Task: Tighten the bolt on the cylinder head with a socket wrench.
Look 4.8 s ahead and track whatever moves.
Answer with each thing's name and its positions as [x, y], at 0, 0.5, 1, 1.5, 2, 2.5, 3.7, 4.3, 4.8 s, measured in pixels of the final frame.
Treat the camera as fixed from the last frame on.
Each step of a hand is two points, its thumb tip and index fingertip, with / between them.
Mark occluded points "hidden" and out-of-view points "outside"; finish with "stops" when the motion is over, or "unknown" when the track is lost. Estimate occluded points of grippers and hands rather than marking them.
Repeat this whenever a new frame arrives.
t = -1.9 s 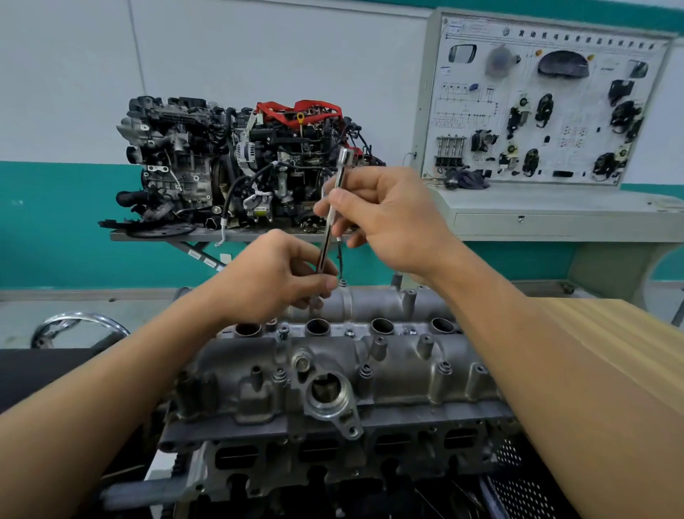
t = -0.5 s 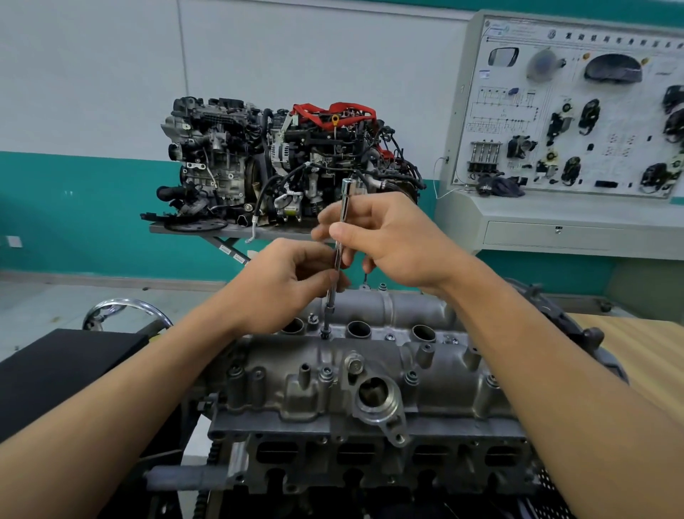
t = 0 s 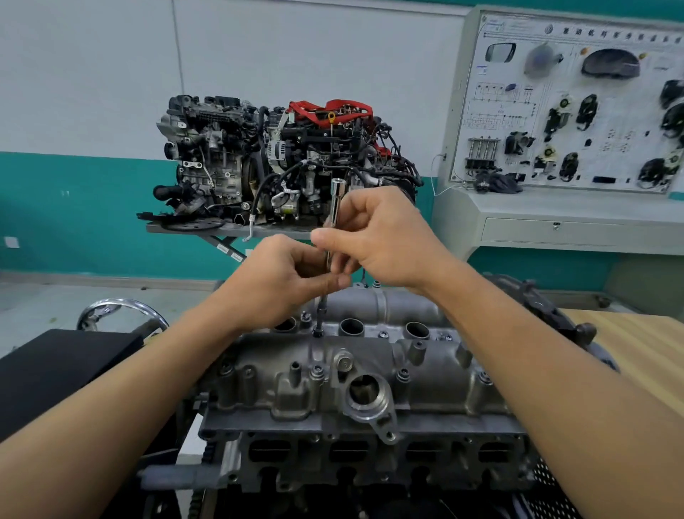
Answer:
chrome socket extension bar: [329, 244] [334, 243] [332, 245] [325, 242] [326, 247] [250, 219] [239, 231] [248, 236] [248, 238]
small bit socket: [320, 318] [319, 317] [319, 318] [317, 317] [317, 320] [248, 299] [241, 313] stops
left hand: [351, 279]/[340, 287] [339, 281]/[339, 285] [341, 276]/[333, 286] [335, 269]/[329, 284] [338, 276]/[333, 292] [264, 249]/[271, 256] [250, 260]/[253, 273] [265, 273]/[249, 287] [267, 265]/[255, 266]
right hand: [315, 236]/[334, 240] [307, 240]/[344, 236] [302, 229]/[332, 244] [304, 235]/[334, 240] [318, 233]/[336, 257] [242, 203]/[263, 232] [233, 220]/[235, 238] [225, 220]/[240, 239] [223, 222]/[260, 232]

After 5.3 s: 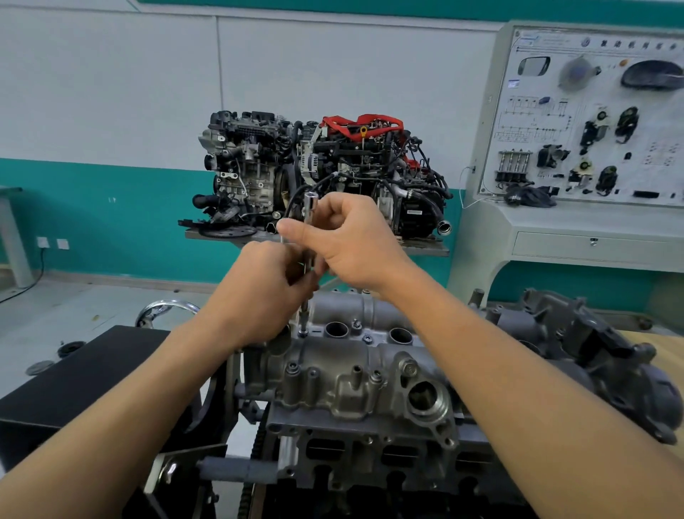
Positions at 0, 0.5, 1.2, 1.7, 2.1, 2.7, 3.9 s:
chrome socket extension bar: [307, 251] [305, 249] [302, 251] [314, 194] [582, 293] outside [429, 269]
ratchet wrench with red and black handle: hidden hidden hidden hidden hidden outside [593, 166]
small bit socket: [303, 320] [303, 319] [303, 320] [329, 274] [662, 414] outside [378, 393]
left hand: [320, 270]/[311, 284] [316, 262]/[315, 260] [309, 273]/[309, 278] [324, 221]/[336, 232] [635, 309]/[640, 314] outside [484, 143]/[452, 244]
right hand: [283, 229]/[314, 235] [294, 226]/[310, 227] [294, 231]/[296, 249] [320, 175]/[316, 177] outside unknown

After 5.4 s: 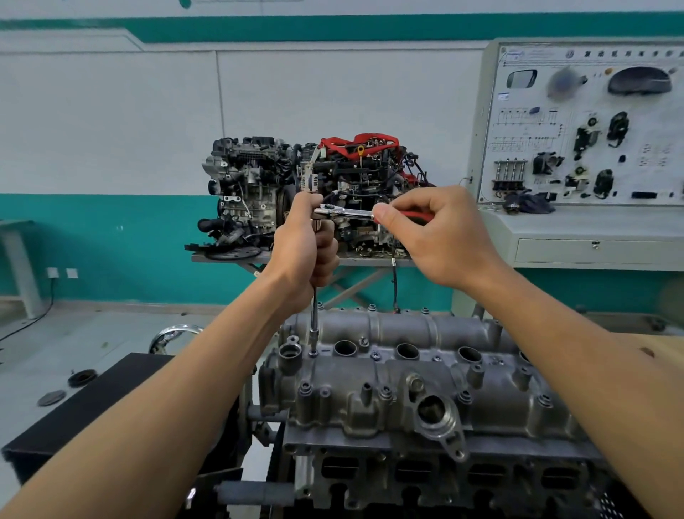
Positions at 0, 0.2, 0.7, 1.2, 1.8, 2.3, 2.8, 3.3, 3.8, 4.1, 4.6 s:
chrome socket extension bar: [315, 273] [314, 273] [337, 277] [321, 274] [325, 263] [372, 273] [390, 279] [389, 280] [377, 279] [384, 278] [457, 281]
ratchet wrench with red and black handle: [374, 215] [369, 218] [389, 221] [378, 221] [390, 201] [439, 213] [450, 220] [439, 218] [408, 237] [432, 221] [529, 217]
small bit socket: [313, 339] [313, 339] [318, 340] [317, 338] [318, 332] [368, 332] [387, 342] [384, 344] [383, 342] [385, 342] [458, 346]
left hand: [320, 200]/[310, 241] [317, 199]/[308, 238] [352, 207]/[342, 239] [327, 198]/[317, 232] [341, 178]/[323, 226] [387, 195]/[375, 238] [400, 204]/[390, 244] [400, 196]/[388, 237] [376, 201]/[380, 213] [382, 192]/[391, 216] [464, 199]/[469, 245]
right hand: [376, 205]/[380, 225] [369, 209]/[372, 234] [411, 195]/[402, 233] [411, 196]/[406, 251] [421, 181]/[409, 206] [470, 190]/[461, 217] [483, 198]/[473, 222] [468, 198]/[454, 231] [404, 213]/[398, 245] [422, 207]/[409, 216] [574, 204]/[565, 213]

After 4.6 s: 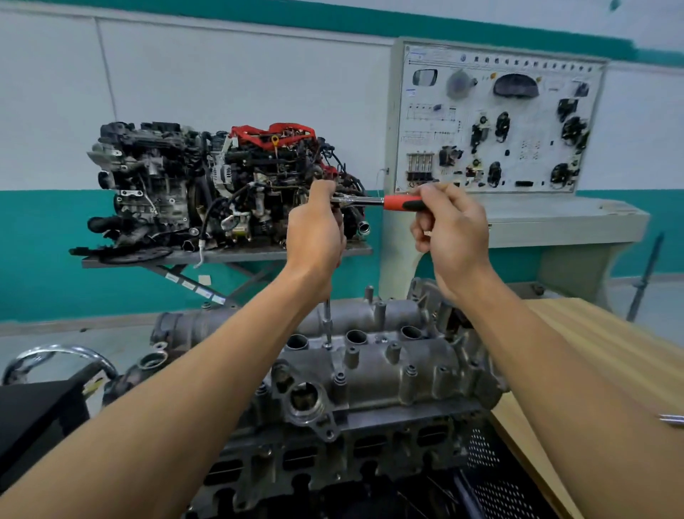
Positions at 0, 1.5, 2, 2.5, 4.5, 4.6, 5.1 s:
chrome socket extension bar: [326, 268] hidden [329, 272] [324, 272] [384, 271] [384, 271] [392, 270]
ratchet wrench with red and black handle: [385, 202] [326, 233] [383, 208] [355, 216] [424, 226] [437, 211] [447, 216]
small bit socket: [328, 331] hidden [331, 324] [328, 332] [425, 312] [424, 313] [434, 310]
right hand: [425, 190]/[417, 198] [305, 236]/[324, 248] [424, 199]/[424, 212] [375, 206]/[386, 227] [424, 209]/[414, 215] [486, 195]/[466, 206] [499, 205]/[495, 225]

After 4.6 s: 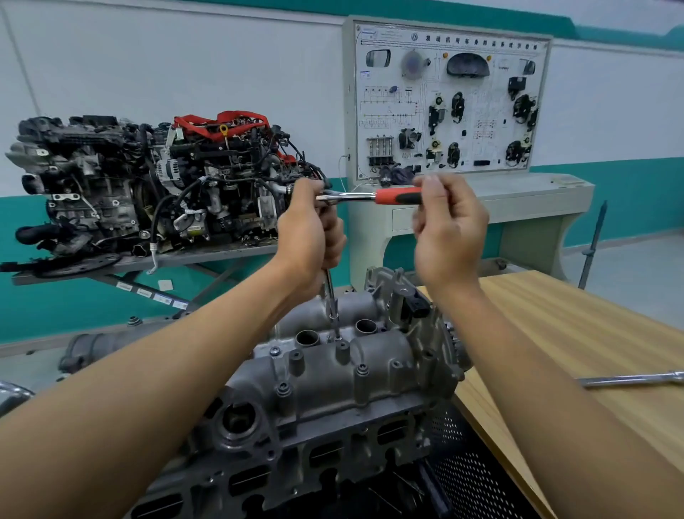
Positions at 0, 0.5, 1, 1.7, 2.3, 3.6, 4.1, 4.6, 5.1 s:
chrome socket extension bar: [326, 265] [336, 264] [342, 227] [612, 340] [662, 371] [633, 368] [592, 314] [492, 249] [350, 199]
ratchet wrench with red and black handle: [376, 196] [386, 201] [408, 150] [665, 248] outside [674, 273] [628, 196] [490, 94] [408, 68]
small bit socket: [335, 323] [345, 319] [362, 296] outside outside outside outside outside hidden
small chrome socket: hidden hidden hidden hidden outside [681, 482] [659, 412] [569, 334] [374, 293]
left hand: [325, 186]/[318, 222] [337, 184]/[334, 217] [348, 132]/[335, 171] [585, 252]/[587, 276] [631, 286]/[639, 311] [599, 275]/[610, 304] [545, 215]/[555, 253] [419, 151]/[435, 193] [332, 77]/[312, 112]
right hand: [425, 175]/[406, 189] [437, 185]/[432, 207] [465, 140]/[447, 156] [630, 413]/[633, 447] outside [679, 481]/[673, 483] [657, 414]/[637, 405] [567, 343]/[552, 333] [370, 272]/[369, 255]

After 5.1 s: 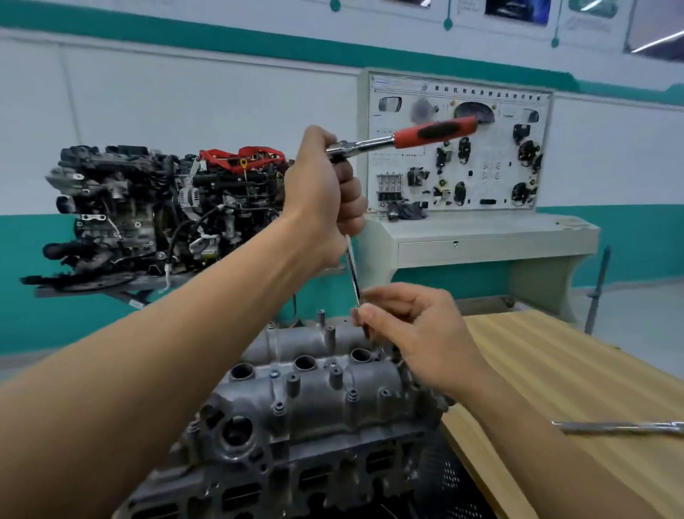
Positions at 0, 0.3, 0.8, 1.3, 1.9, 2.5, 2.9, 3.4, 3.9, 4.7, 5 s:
chrome socket extension bar: [347, 241] [326, 231] [324, 255] [321, 259] [320, 261] [327, 260] stops
ratchet wrench with red and black handle: [398, 140] [376, 163] [369, 199] [366, 208] [355, 211] [357, 213] [377, 213] [370, 214] stops
small chrome socket: [364, 324] [330, 292] [327, 304] stops
left hand: [337, 143]/[318, 171] [323, 155]/[307, 183] [325, 191]/[318, 216] [322, 200]/[314, 224] [319, 199]/[311, 224] [335, 200]/[331, 221] [335, 201]/[327, 225] [333, 199]/[324, 222] stops
right hand: [362, 306]/[362, 289] [426, 178]/[415, 191] [405, 191]/[392, 200] [398, 202]/[385, 209] [377, 205]/[381, 215] [366, 208]/[384, 222] [411, 209]/[398, 217] [403, 208]/[404, 222] [402, 201]/[397, 210] [405, 200]/[400, 206] [402, 209]/[396, 211]

